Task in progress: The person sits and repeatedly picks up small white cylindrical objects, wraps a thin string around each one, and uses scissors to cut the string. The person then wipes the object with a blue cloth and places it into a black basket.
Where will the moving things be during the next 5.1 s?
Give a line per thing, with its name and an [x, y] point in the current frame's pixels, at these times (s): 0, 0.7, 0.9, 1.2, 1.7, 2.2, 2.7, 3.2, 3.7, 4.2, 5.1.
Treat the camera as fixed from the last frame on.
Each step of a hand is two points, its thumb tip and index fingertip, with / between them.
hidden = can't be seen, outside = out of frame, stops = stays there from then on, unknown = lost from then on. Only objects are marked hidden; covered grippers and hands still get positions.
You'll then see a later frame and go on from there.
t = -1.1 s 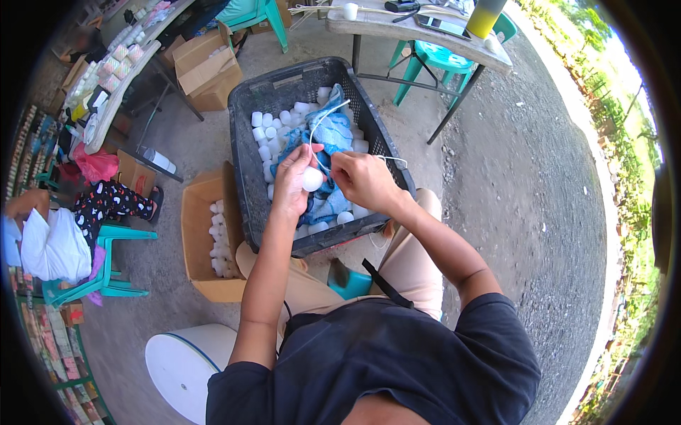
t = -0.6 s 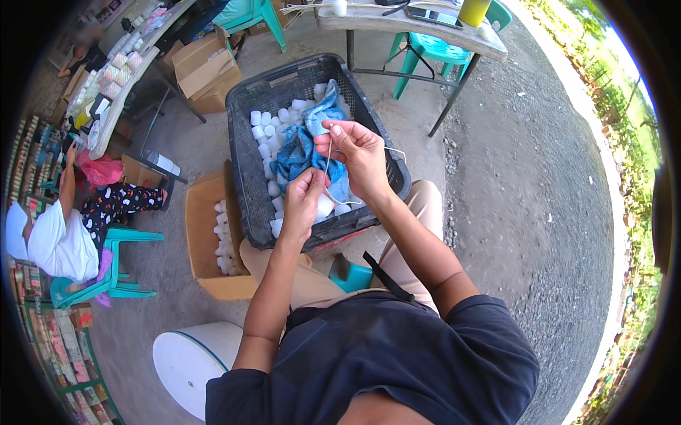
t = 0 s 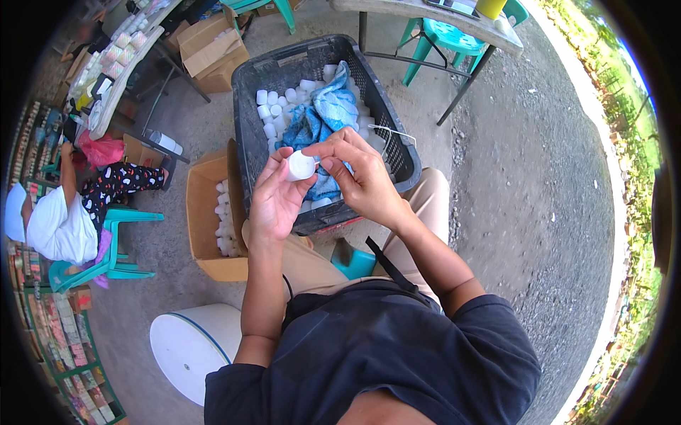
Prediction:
small white cylindrical candle: [300, 166] [298, 168] [297, 169] [285, 164] [280, 162] [308, 189] [300, 176] [302, 183] [291, 179] [291, 181] [316, 194]
thin white string: [385, 129] [385, 126] [384, 126] [385, 139] [384, 141] [335, 202] [314, 198] [317, 194] [322, 189] [325, 186] [380, 159]
left hand: [280, 163]/[290, 149] [289, 166]/[288, 153] [290, 166]/[287, 153] [274, 165]/[271, 153] [279, 165]/[269, 149] [311, 190]/[310, 172] [291, 158]/[299, 158] [303, 164]/[303, 164] [311, 166]/[302, 167] [313, 164]/[305, 165] [305, 167]/[311, 167]
right hand: [326, 164]/[317, 155] [327, 166]/[323, 155] [323, 168]/[319, 154] [328, 172]/[329, 158] [322, 170]/[320, 161] [317, 156]/[297, 149] [317, 154]/[321, 150] [317, 164]/[315, 155] [322, 170]/[318, 162] [319, 166]/[320, 164] [318, 172]/[328, 171]

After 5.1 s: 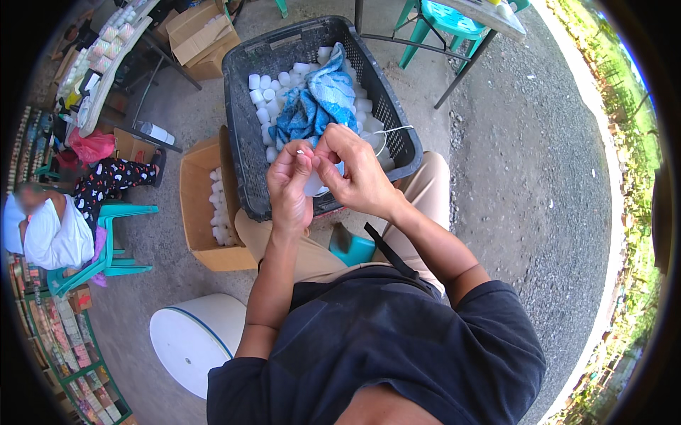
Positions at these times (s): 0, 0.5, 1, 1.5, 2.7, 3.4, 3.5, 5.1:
small white cylindrical candle: [313, 183] [279, 156] [274, 171] [280, 162] [279, 168] [232, 156] [231, 156] hidden
thin white string: [381, 145] [369, 148] [361, 153] [311, 175] [380, 130] [320, 158] [317, 155] [496, 96]
blue-handled scissors: hidden hidden hidden [319, 107] [331, 132] [294, 194] [293, 194] [465, 108]
left hand: [300, 154]/[307, 154] [252, 151]/[283, 135] [252, 168]/[279, 156] [278, 165]/[281, 154] [277, 170]/[280, 155] [221, 167]/[221, 141] [220, 167]/[221, 143] [223, 141]/[220, 139]
right hand: [315, 159]/[325, 157] [297, 158]/[301, 155] [297, 176]/[293, 163] [308, 143]/[295, 98] [311, 157]/[308, 113] [285, 186]/[276, 202] [282, 186]/[276, 202] [551, 272]/[468, 322]

